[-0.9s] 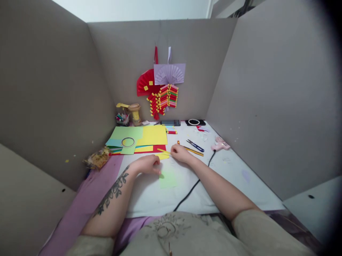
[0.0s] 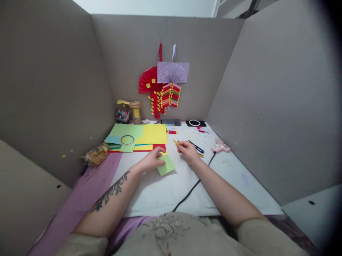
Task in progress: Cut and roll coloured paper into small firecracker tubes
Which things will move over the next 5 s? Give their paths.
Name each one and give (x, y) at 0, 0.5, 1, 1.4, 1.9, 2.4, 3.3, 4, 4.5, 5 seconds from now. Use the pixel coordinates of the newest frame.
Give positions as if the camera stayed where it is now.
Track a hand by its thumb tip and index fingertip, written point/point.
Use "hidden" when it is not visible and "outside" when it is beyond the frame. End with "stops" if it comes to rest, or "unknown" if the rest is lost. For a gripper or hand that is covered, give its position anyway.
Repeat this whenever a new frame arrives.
small light green paper square: (166, 165) (167, 157) (168, 148) (164, 145) (166, 145) stops
narrow yellow paper strip: (176, 144) (166, 150) (173, 142) (170, 150) (171, 149) (173, 151) (177, 148) stops
left hand: (164, 163)/(166, 154) (165, 154)/(160, 142) (162, 153)/(165, 152) (160, 150)/(162, 147) (162, 153)/(164, 149) (162, 155)/(165, 150) stops
right hand: (178, 146)/(178, 145) (171, 153)/(172, 155) (176, 146)/(177, 149) (175, 152)/(176, 150) (176, 150)/(177, 150) (174, 150)/(175, 149) stops

